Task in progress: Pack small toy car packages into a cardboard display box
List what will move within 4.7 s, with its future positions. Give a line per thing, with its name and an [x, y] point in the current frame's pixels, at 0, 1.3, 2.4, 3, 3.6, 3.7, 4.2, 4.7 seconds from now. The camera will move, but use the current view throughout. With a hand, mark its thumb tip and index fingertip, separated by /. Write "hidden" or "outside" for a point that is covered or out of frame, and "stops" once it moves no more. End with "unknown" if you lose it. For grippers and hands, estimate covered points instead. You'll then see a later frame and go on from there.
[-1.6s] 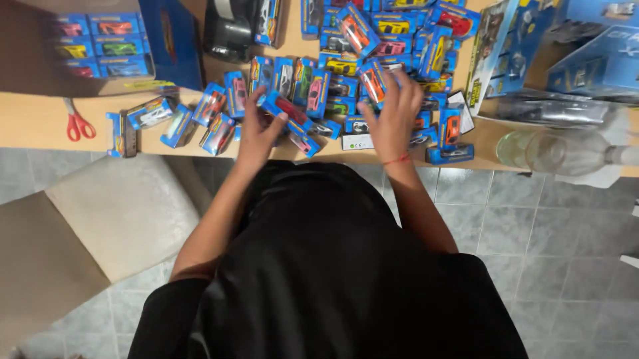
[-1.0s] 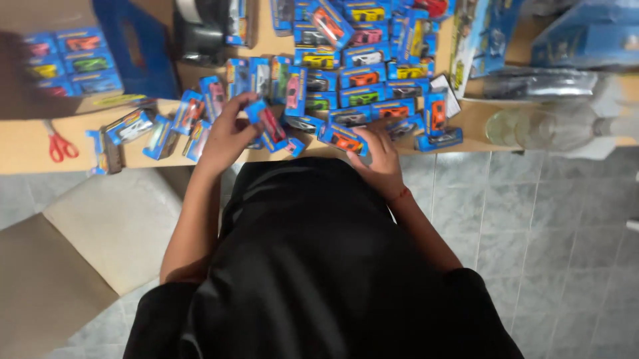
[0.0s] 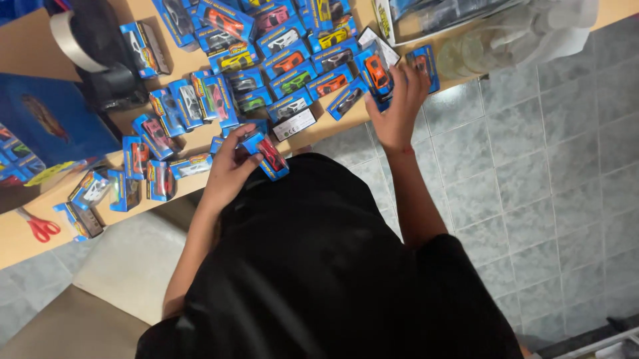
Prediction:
dark red car package: [268, 156] [263, 158] [187, 162] [177, 170] [183, 187] [184, 187] [237, 176] [265, 170]
orange car package: [375, 72] [334, 121] [340, 124] stops
white car package: [295, 124] [295, 124] [284, 148] [286, 151] [282, 139] stops
left hand: [260, 155]/[255, 127] [258, 159]/[250, 129] [177, 169]/[161, 143] [165, 173]/[157, 143] [170, 185]/[173, 159] [173, 186]/[173, 161] [227, 177]/[221, 153] [255, 174]/[243, 152]
right hand: [368, 91]/[390, 69] [340, 122]/[332, 118] [278, 153]/[264, 145] [291, 171]/[298, 155] [307, 161]/[303, 143] [332, 137]/[329, 125] [381, 65]/[400, 48] [365, 61]/[373, 30]

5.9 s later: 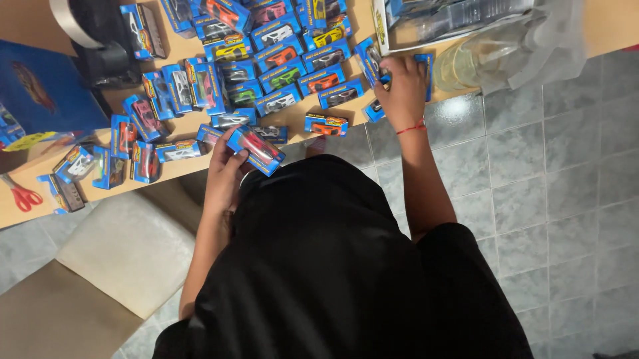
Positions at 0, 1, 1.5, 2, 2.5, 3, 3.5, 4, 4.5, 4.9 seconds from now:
dark red car package: [257, 151] [252, 157] [231, 166] [194, 175] [159, 141] stops
yellow car package: [315, 11] outside [301, 85] [238, 134] [175, 123] stops
red car package: hidden hidden outside outside outside outside outside [311, 53] stops
white car package: hidden hidden hidden hidden outside outside outside outside [234, 49] [269, 56]
yellow car package: hidden hidden hidden outside outside outside outside outside outside [328, 5]
left hand: [246, 151]/[238, 127] [240, 163]/[230, 138] [221, 173]/[202, 154] [180, 180]/[167, 168] [147, 144]/[124, 122] [124, 145]/[103, 116] [173, 53]/[164, 17] outside [246, 79]/[231, 40] [269, 83]/[260, 33]
right hand: [380, 83]/[381, 68] [311, 19]/outside [305, 98]/[296, 72] [242, 146]/[224, 129] [173, 139]/[161, 121] [190, 95]/[189, 85] outside outside [324, 8]/outside [324, 34]/outside

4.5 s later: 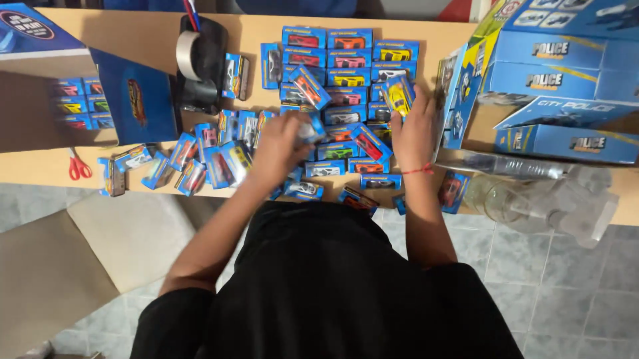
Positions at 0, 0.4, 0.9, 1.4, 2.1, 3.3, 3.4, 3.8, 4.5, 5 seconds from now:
white car package: [310, 128] [335, 137] hidden hidden hidden hidden hidden [323, 143] stops
yellow car package: [398, 97] [399, 116] [393, 120] stops
orange car package: [310, 88] [310, 88] [310, 88] [310, 88] [310, 88] [305, 103] [301, 106] [287, 119] stops
left hand: [309, 149]/[311, 121] [325, 153]/[335, 119] [312, 192]/[320, 180] outside [127, 205]/[137, 208] [197, 204]/[205, 200] [196, 203]/[203, 199] [198, 204]/[205, 199] [205, 219]/[213, 213] [204, 225]/[207, 219]
right hand: [395, 115]/[415, 87] [388, 139]/[410, 111] [298, 103]/[300, 73] [294, 112]/[285, 78] [262, 188]/[263, 170] [299, 114]/[315, 84] [299, 118]/[307, 93] [327, 115]/[314, 93] [289, 92]/[267, 95] [292, 96]/[271, 94]

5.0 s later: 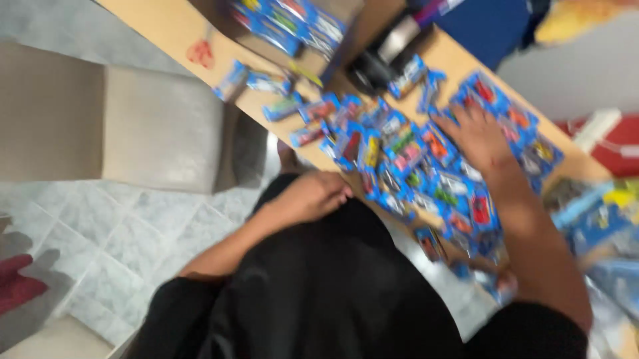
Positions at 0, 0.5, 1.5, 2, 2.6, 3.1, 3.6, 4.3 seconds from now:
pink car package: [345, 113] [345, 113] [345, 113] [345, 113] [345, 113] hidden hidden [291, 17]
left hand: [348, 197]/[348, 192] [312, 168]/[315, 164] [246, 121]/[254, 120] [231, 113]/[240, 112] [232, 112]/[242, 112] [236, 115]/[245, 113] [238, 114]/[247, 113] [241, 69]/[251, 69]
right hand: [454, 131]/[436, 118] [454, 130]/[437, 121] [402, 110]/[424, 74] [383, 120]/[387, 103] [387, 152]/[397, 106] [368, 105]/[379, 104] [326, 135]/[359, 94] [298, 51]/[299, 5]

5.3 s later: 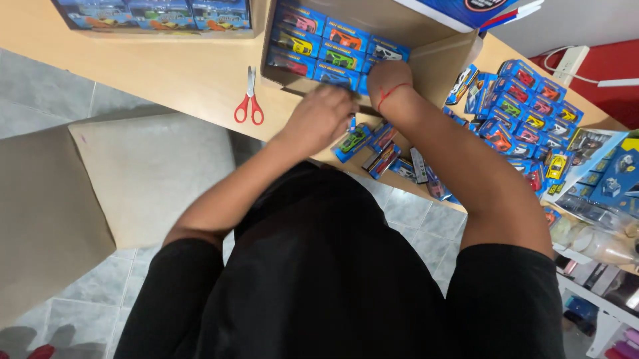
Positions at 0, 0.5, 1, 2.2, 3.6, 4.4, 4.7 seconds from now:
yellow car package: [440, 165] [440, 165] [440, 165] hidden hidden [450, 158] [452, 159]
orange-red car package: [383, 136] [383, 136] [387, 138] [439, 97] [371, 107] [376, 109] [376, 109]
green car package: [352, 142] [352, 142] [370, 141] [351, 102] [333, 92] [345, 98] [345, 98]
red car package: [381, 160] [381, 160] [381, 160] [381, 160] [381, 160] [400, 150] [393, 172]
left hand: [351, 122]/[356, 109] [347, 122]/[357, 105] [374, 151]/[385, 143] [327, 116]/[347, 87] [327, 118]/[334, 101] [400, 169]/[426, 144] [402, 186]/[415, 156]
right hand: [381, 94]/[376, 86] [404, 62]/[413, 58] [384, 158]/[419, 122] [441, 116]/[459, 80] [375, 98]/[378, 103] [442, 174]/[473, 151] [436, 181]/[463, 156]

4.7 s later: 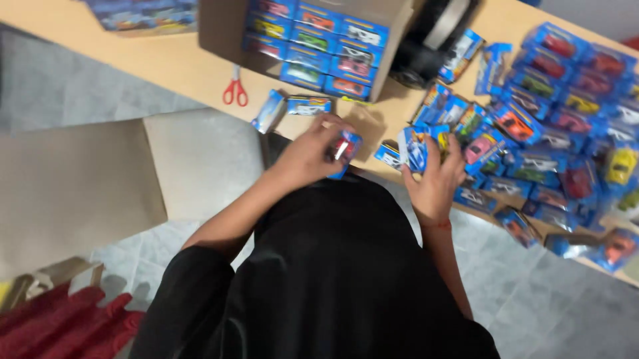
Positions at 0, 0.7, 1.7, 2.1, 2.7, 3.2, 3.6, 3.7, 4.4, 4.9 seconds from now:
yellow car package: [431, 146] [442, 141] [242, 52] [247, 60] [255, 59] stops
red car package: [342, 152] [288, 96] [240, 106] [237, 102] [244, 107] [304, 83] [270, 7] stops
white car package: [309, 106] [309, 106] [309, 106] [309, 106] [309, 106] [309, 106] [309, 106] [309, 106] [307, 108] [299, 119]
left hand: [344, 165]/[354, 130] [296, 104]/[288, 69] [216, 113]/[223, 81] [216, 105]/[231, 76] [226, 111]/[242, 82] [277, 93]/[295, 54] [277, 14]/outside [283, 63]/[314, 29] [270, 133]/[260, 105] [277, 128]/[257, 93]
right hand: [405, 168]/[427, 137] [410, 160]/[432, 136] [252, 66]/[226, 24] [256, 74]/[237, 46] [260, 78]/[257, 69] [312, 137]/[307, 128] [310, 142]/[305, 137] [317, 146]/[313, 142] [317, 131]/[332, 102] [290, 138]/[313, 109]

